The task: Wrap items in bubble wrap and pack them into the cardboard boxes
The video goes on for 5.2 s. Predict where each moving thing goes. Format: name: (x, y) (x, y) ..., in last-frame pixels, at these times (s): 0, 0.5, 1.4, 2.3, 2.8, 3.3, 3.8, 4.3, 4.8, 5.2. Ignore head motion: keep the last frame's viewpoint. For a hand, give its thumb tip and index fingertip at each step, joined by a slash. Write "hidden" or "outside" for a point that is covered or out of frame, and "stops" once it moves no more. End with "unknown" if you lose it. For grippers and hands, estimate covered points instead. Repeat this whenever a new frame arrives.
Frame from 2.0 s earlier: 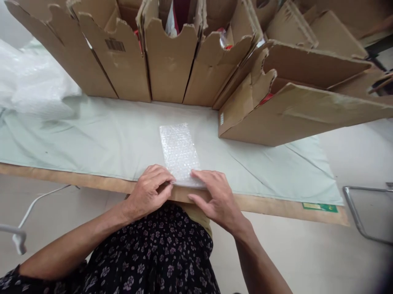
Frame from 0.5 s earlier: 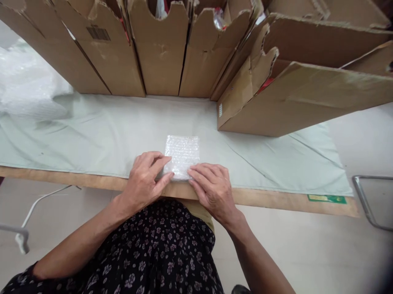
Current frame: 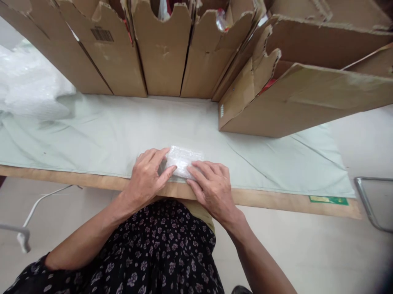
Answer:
small bubble wrap sheet: (184, 162) (187, 179) hidden (265, 100) hidden hidden hidden hidden hidden hidden
cardboard box with red snack packets: (298, 84) (298, 84) (320, 94) (337, 80) (386, 64) (344, 111) hidden (340, 101) (376, 132) (388, 141)
left hand: (171, 165)/(171, 151) (184, 180)/(178, 149) (281, 111)/(291, 111) (278, 112)/(295, 113) (294, 107)/(342, 13) (258, 157)/(251, 113) (260, 162)/(235, 90) (223, 159)/(188, 97) (309, 262)/(363, 206) (241, 172)/(256, 149)
right hand: (189, 177)/(186, 169) (199, 191)/(202, 169) unknown

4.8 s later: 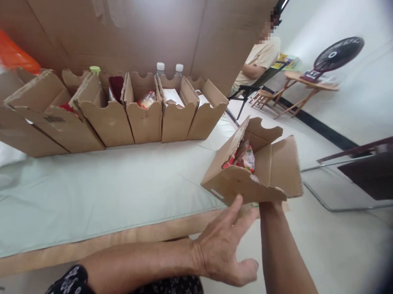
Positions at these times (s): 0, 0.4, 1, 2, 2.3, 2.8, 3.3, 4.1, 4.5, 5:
cardboard box with red snack packets: (226, 158) (248, 158) (238, 116) (228, 109) stops
cardboard box with white carton: (206, 109) (206, 109) (206, 109) (220, 133) (209, 139) (192, 147) (170, 134) stops
wide bubble wrap sheet: hidden hidden hidden hidden hidden hidden hidden (52, 176) (111, 206) (147, 215)
left hand: (248, 267)/(250, 203) (192, 196)/(197, 174) (190, 201)/(198, 189) (188, 178)/(181, 162) (192, 193)/(186, 162) (155, 179)/(145, 153) (113, 208)/(121, 187) (96, 207)/(97, 178) (114, 206)/(120, 200) (120, 209)/(124, 204)

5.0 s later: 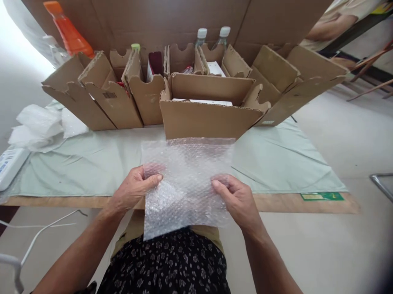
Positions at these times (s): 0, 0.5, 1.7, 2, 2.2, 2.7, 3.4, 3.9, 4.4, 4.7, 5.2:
wide bubble wrap sheet: (187, 186) (177, 181) (178, 187) (177, 175) (176, 173) (177, 174) (176, 173) (176, 173) (178, 171) (181, 171) (181, 174)
left hand: (165, 177)/(166, 175) (168, 178)/(164, 152) (162, 221)/(167, 190) (155, 203)/(152, 173) (156, 199)/(154, 173) (155, 182)/(155, 174) (153, 180)/(151, 161) (157, 193)/(163, 184) (157, 179)/(159, 178) (161, 166)/(161, 166) (160, 167)/(158, 158)
right hand: (211, 179)/(208, 184) (193, 176)/(193, 152) (215, 194)/(201, 189) (209, 181)/(205, 184) (207, 177)/(207, 184) (203, 177)/(204, 165) (200, 191)/(195, 176) (200, 184)/(191, 181) (202, 179)/(197, 177) (205, 171)/(202, 170) (202, 171)/(203, 170)

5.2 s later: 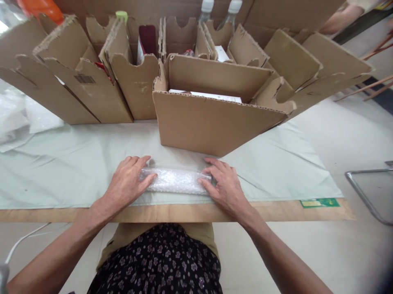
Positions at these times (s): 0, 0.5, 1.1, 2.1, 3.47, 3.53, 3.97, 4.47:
cardboard box with white carton: (215, 106) (215, 106) (215, 106) (215, 106) (215, 106) (215, 106) (215, 106) (223, 110)
wide bubble wrap sheet: (177, 180) (173, 192) (169, 188) (174, 172) (194, 193) (195, 196) (344, 62) (258, 97)
left hand: (153, 172)/(150, 160) (163, 160)/(164, 142) (169, 219)/(179, 208) (169, 190)/(174, 178) (190, 203)/(189, 175) (191, 205)/(191, 177) (212, 151)/(230, 102) (211, 112)/(208, 118)
right hand: (200, 176)/(202, 175) (185, 214)/(184, 180) (181, 208)/(177, 189) (181, 185)/(182, 165) (197, 201)/(190, 180) (198, 202)/(192, 184) (341, 61)/(336, 57) (253, 93)/(255, 90)

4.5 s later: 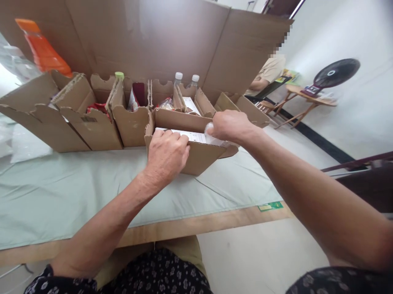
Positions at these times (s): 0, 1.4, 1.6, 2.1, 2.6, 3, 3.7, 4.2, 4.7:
cardboard box with white carton: (192, 143) (190, 145) (192, 143) (188, 146) (133, 145) (136, 156) (242, 173) (247, 169) (246, 156)
wide bubble wrap sheet: (212, 135) hidden hidden (209, 138) (178, 140) (177, 147) (259, 177) (262, 172) hidden
left hand: (184, 145)/(183, 148) (186, 144)/(186, 148) (187, 144)/(187, 146) (164, 155)/(153, 133) (118, 177)/(97, 147) (120, 188)/(94, 158) (200, 171)/(202, 148) (203, 158)/(201, 141) (221, 155)/(213, 139)
right hand: (209, 132)/(211, 129) (210, 141)/(206, 140) (208, 141)/(206, 139) (210, 157)/(211, 145) (172, 167)/(181, 141) (171, 178)/(183, 149) (242, 205)/(260, 189) unknown

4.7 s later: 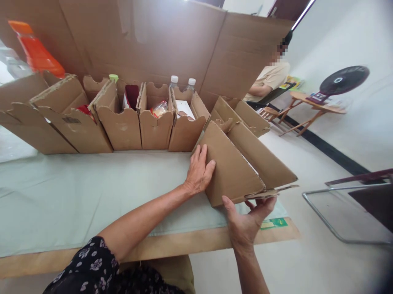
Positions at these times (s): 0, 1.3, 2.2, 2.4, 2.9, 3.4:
cardboard box with white carton: (239, 163) (224, 132) (216, 123) stops
taped cardboard box with white carton: (187, 119) (187, 119) (187, 119) (185, 118) (236, 223) (169, 154)
left hand: (214, 161)/(207, 144) (216, 173)/(212, 158) (208, 166)/(201, 154) (207, 188)/(197, 169) (169, 207)/(162, 172) (129, 173)/(125, 146)
right hand: (221, 196)/(272, 188) (213, 162)/(246, 148) (198, 136)/(203, 116) (186, 128)/(186, 122) (289, 280)/(305, 235) (183, 181)/(193, 170)

